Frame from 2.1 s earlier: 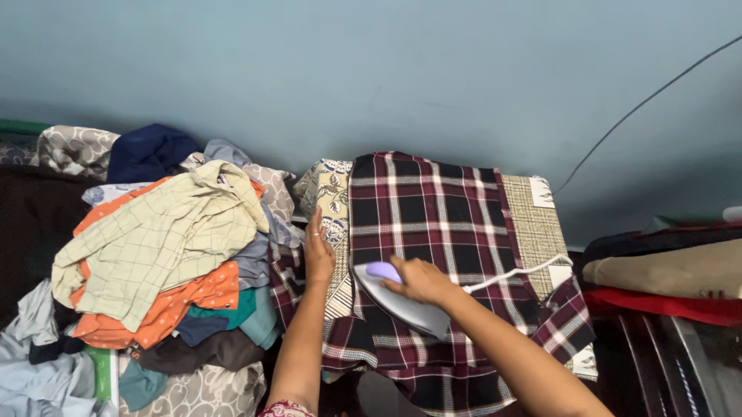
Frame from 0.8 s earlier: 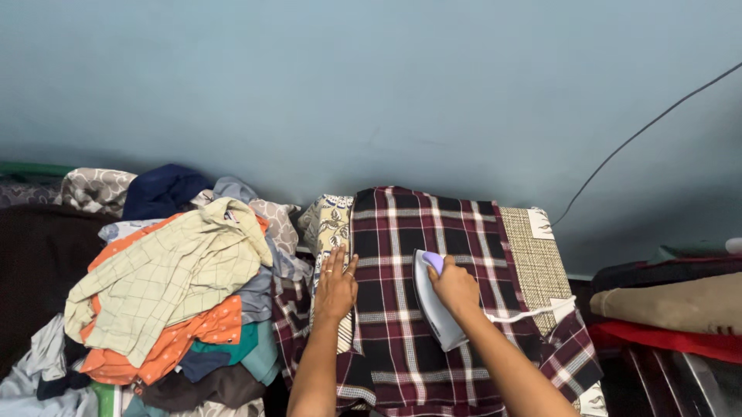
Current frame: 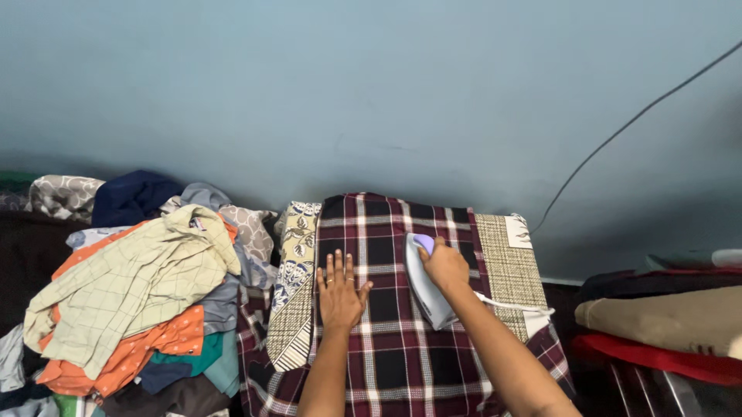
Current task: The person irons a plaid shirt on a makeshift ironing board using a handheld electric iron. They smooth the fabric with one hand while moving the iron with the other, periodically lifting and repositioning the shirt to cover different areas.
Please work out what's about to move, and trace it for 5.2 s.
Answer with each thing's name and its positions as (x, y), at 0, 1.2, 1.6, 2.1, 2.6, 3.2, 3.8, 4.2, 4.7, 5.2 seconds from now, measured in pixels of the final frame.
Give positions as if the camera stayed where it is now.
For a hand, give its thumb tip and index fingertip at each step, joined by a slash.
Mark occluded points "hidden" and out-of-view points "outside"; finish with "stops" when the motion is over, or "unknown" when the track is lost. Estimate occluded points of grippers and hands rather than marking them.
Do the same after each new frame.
white and purple electric iron: (429, 279) (530, 269) (535, 235) (531, 236) (536, 236) (536, 236) (536, 236) (536, 236) (534, 236) (517, 266)
maroon and black plaid shirt: (400, 310) (400, 310) (400, 310) (400, 310) (404, 312) (401, 321) (401, 342) (397, 333) stops
left hand: (371, 281)/(347, 255) (367, 277)/(345, 251) (366, 279)/(344, 253) (366, 280)/(344, 254) (348, 280)/(327, 257) (313, 302)/(313, 273) (357, 315)/(346, 305) (420, 334)/(417, 301) (424, 334)/(417, 302) (428, 335)/(422, 300)
right hand: (420, 250)/(438, 247) (532, 258)/(540, 240) (547, 239)/(551, 223) (539, 237)/(546, 225) (488, 285)/(493, 288) (492, 307)/(487, 285) (473, 342)/(477, 311) (450, 372)/(440, 342) (556, 246)/(575, 230) (511, 264)/(519, 250)

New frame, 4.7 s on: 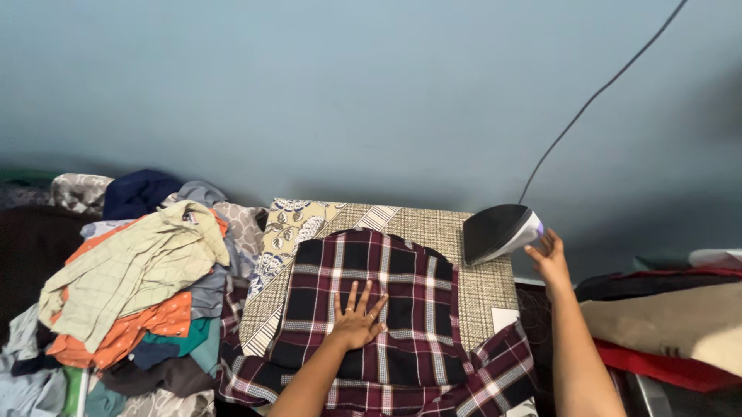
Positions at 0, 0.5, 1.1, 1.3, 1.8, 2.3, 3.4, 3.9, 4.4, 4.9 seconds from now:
white and purple electric iron: (501, 234) (471, 260) (442, 306) (436, 305) (436, 299) (439, 297) (453, 302) (442, 312) (457, 288) (393, 298)
maroon and black plaid shirt: (377, 324) (377, 324) (377, 324) (377, 324) (370, 320) (368, 311) (364, 326) stops
left hand: (387, 325)/(386, 295) (390, 326)/(389, 293) (395, 271)/(390, 252) (394, 241)/(396, 224) (394, 220)/(392, 219) (395, 221)/(391, 211) (301, 287)/(285, 263) (352, 276)/(360, 251) (387, 317)/(386, 278) (344, 319)/(340, 291)
right hand: (526, 245)/(548, 230) (472, 260)/(482, 247) (431, 292)/(441, 279) (428, 295)/(438, 282) (426, 296)/(438, 283) (431, 299)/(443, 288) (444, 281)/(462, 279) (432, 307)/(441, 293) (452, 264)/(472, 258) (389, 273)/(402, 268)

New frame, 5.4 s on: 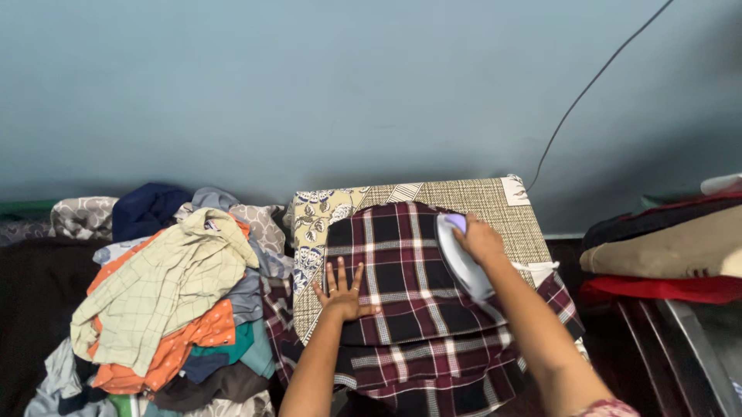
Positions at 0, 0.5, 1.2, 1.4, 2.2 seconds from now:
white and purple electric iron: (463, 255) (485, 267) (475, 262) (459, 244) (479, 250)
right hand: (455, 231)/(469, 226) (475, 240)/(493, 233) (459, 247)/(468, 234) (443, 225)/(455, 214) (469, 224)/(485, 220)

